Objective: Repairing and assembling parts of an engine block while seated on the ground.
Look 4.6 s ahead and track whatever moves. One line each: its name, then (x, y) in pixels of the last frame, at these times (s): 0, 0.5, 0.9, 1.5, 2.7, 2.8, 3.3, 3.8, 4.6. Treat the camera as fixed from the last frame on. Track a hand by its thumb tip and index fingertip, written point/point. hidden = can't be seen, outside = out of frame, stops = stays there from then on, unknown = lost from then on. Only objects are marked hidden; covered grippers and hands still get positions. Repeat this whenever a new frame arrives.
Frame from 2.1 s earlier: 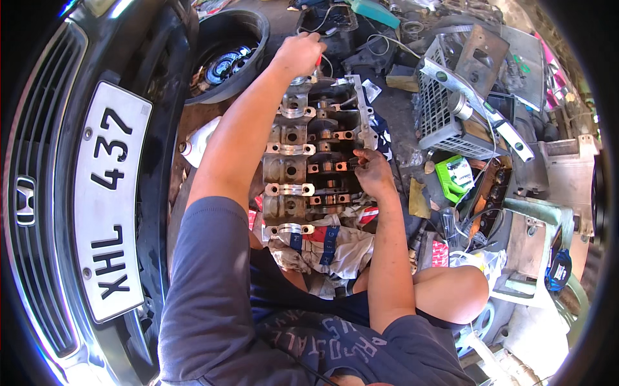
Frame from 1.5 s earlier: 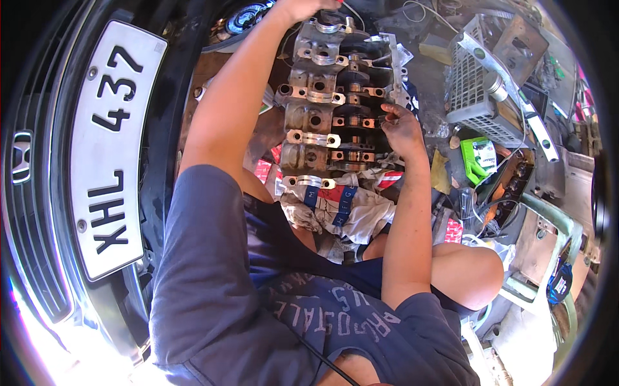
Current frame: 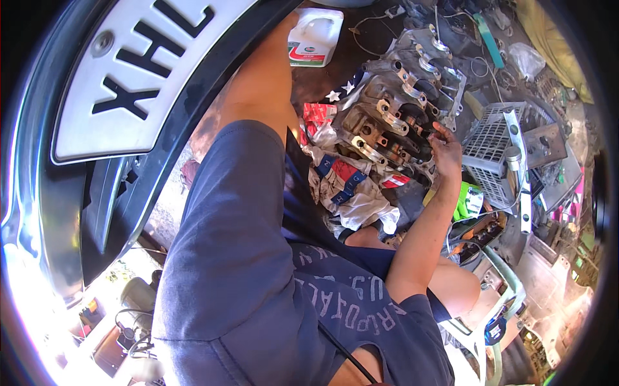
stained white rag with blue and red print: (353, 191) (353, 191) (353, 191) (353, 191) (353, 191) (353, 191) (344, 187) (371, 213) (420, 274)
left hand: (270, 22)/(261, 19) (277, 26)/(266, 22) (303, 21)/(290, 14) (366, 26)/(354, 35) (365, 31)/(357, 43) (363, 27)/(355, 37) (392, 86)/(392, 80) (344, 202)/(346, 196) (431, 261)/(447, 237)
right hand: (429, 137)/(433, 125) (433, 145)/(436, 132) (436, 149)/(439, 136) (405, 145)/(417, 131) (427, 161)/(429, 164) (409, 178)/(411, 182) (350, 203)/(352, 198) (377, 227)/(381, 219) (439, 232)/(440, 213)

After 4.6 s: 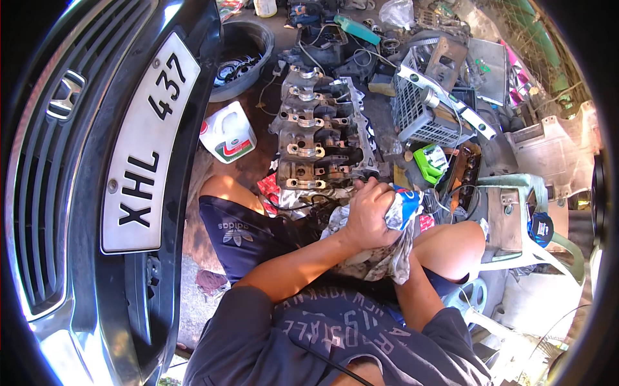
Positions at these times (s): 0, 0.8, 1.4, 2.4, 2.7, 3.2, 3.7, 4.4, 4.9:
stained white rag with blue and red print: (387, 236) (391, 204) (366, 206) (380, 219) (382, 215) (371, 221) (361, 219) (375, 215) (366, 215)
left hand: (401, 223)/(396, 197) (417, 237)/(417, 201) (387, 180)/(376, 173) (394, 207)/(388, 188) (393, 200)/(379, 190) (386, 203)/(377, 197) (370, 186)/(360, 187) (392, 208)/(382, 191) (379, 199)/(370, 189)
right hand: (398, 201)/(389, 188) (412, 202)/(393, 192) (409, 221)/(385, 214) (421, 220)/(379, 206) (416, 211)/(386, 205) (403, 216)/(372, 208) (404, 213)/(376, 210) (405, 211)/(378, 202) (400, 215)/(371, 209)

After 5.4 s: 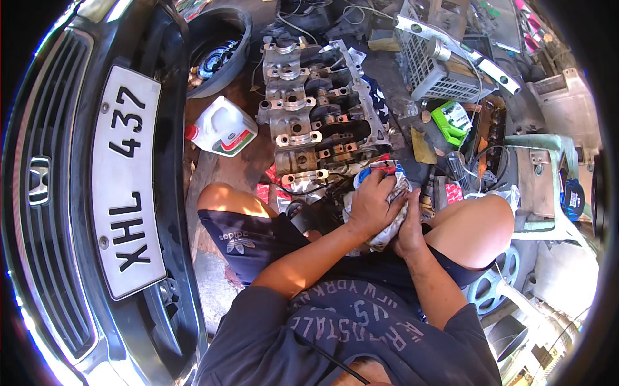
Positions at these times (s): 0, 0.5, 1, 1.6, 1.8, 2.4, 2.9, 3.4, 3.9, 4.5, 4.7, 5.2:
stained white rag with blue and red print: (385, 205) (381, 200) (380, 206) (369, 202) (364, 208) (360, 213) (385, 206) (358, 202) (329, 200) stops
left hand: (406, 195)/(396, 176) (387, 173)/(378, 170) (405, 194)/(394, 175) (378, 177)/(372, 172) (371, 182)/(367, 179) (350, 215)/(350, 199) (351, 222)/(347, 210) (334, 225)/(328, 219) (343, 236)/(340, 232) (260, 122)/(259, 107) stops
right hand: (418, 189)/(387, 183) (417, 191)/(393, 190) (393, 197)/(387, 189) (372, 212)/(375, 197) (381, 212)/(378, 196) (368, 221)/(357, 219) (433, 190)/(433, 185) (414, 205)/(416, 203) (373, 215)/(369, 202) (355, 183)/(353, 171) (315, 140)/(305, 118) (289, 130)/(280, 109)

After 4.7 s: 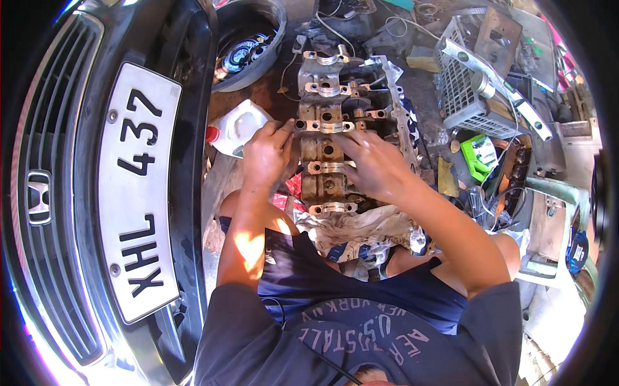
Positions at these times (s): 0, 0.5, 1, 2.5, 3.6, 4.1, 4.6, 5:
metal crankshaft bearing cap girdle: (326, 130) (326, 130) (326, 130) (320, 137) (291, 134) (300, 132) (301, 134) (297, 137)
left hand: (291, 137)/(293, 121) (291, 136)/(295, 122) (293, 134)/(295, 123) (294, 85)/(309, 92) (259, 80)/(273, 77) (252, 82)/(265, 76) (234, 72)/(254, 65) (232, 88)/(231, 72)
right hand: (349, 169)/(342, 144) (321, 151)/(314, 126) (318, 147)/(315, 126) (317, 233)/(339, 200) (309, 234)/(335, 186) (319, 242)/(350, 185) (316, 245)/(349, 196) (313, 249)/(340, 204)

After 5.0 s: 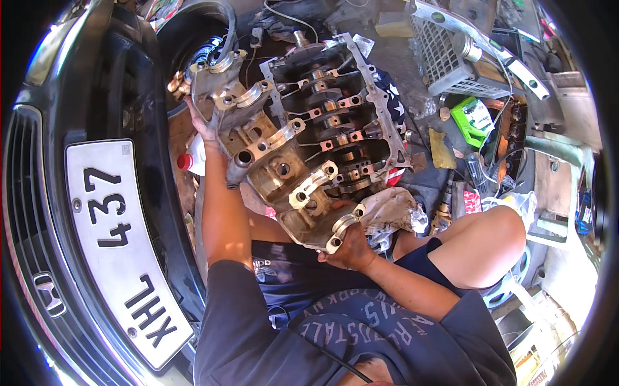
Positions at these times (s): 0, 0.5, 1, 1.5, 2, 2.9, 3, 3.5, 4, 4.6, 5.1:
metal crankshaft bearing cap girdle: (271, 150) (280, 145) (289, 134) (313, 126) (324, 122) (324, 110) stops
left hand: (195, 110)/(191, 92) (204, 83)/(220, 68) (213, 71)/(223, 61) (261, 34)/(262, 36) (288, 27)/(281, 32) (303, 17)/(293, 21) (305, 19)/(294, 22) (304, 28)/(290, 26) (297, 31)/(282, 29) stops
right hand: (311, 259)/(330, 209) (339, 241)/(332, 213) (353, 224)/(324, 209) (382, 183)/(318, 189) (386, 180)/(319, 182) (377, 172)/(318, 168) (377, 171)/(318, 166) stops

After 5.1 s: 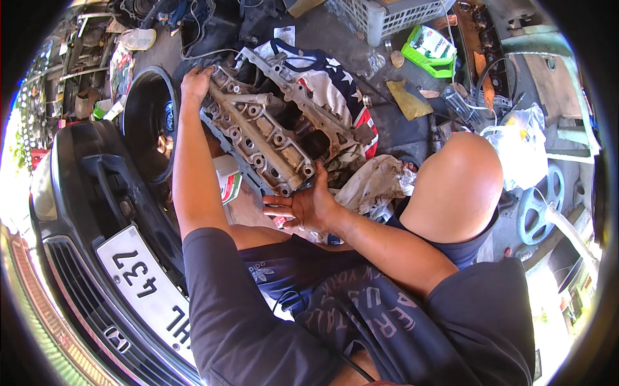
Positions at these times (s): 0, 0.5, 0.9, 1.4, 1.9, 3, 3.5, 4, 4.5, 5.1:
left hand: (211, 68)/(201, 69) (210, 67)/(200, 71) (206, 62)/(191, 73) (233, 96)/(206, 110) (220, 110)/(223, 117) (215, 114)/(220, 120) (222, 114)/(224, 120) (217, 105)/(196, 114) (255, 68)/(231, 55) (280, 61)/(259, 43)
right hand: (321, 158)/(268, 183) (315, 175)/(271, 202) (277, 220)/(278, 220) (286, 201)/(308, 147) (287, 192)/(307, 149) (289, 191)/(308, 153) (292, 189)/(310, 147) (293, 190)/(310, 141) (293, 190)/(309, 142) (293, 192)/(306, 145)

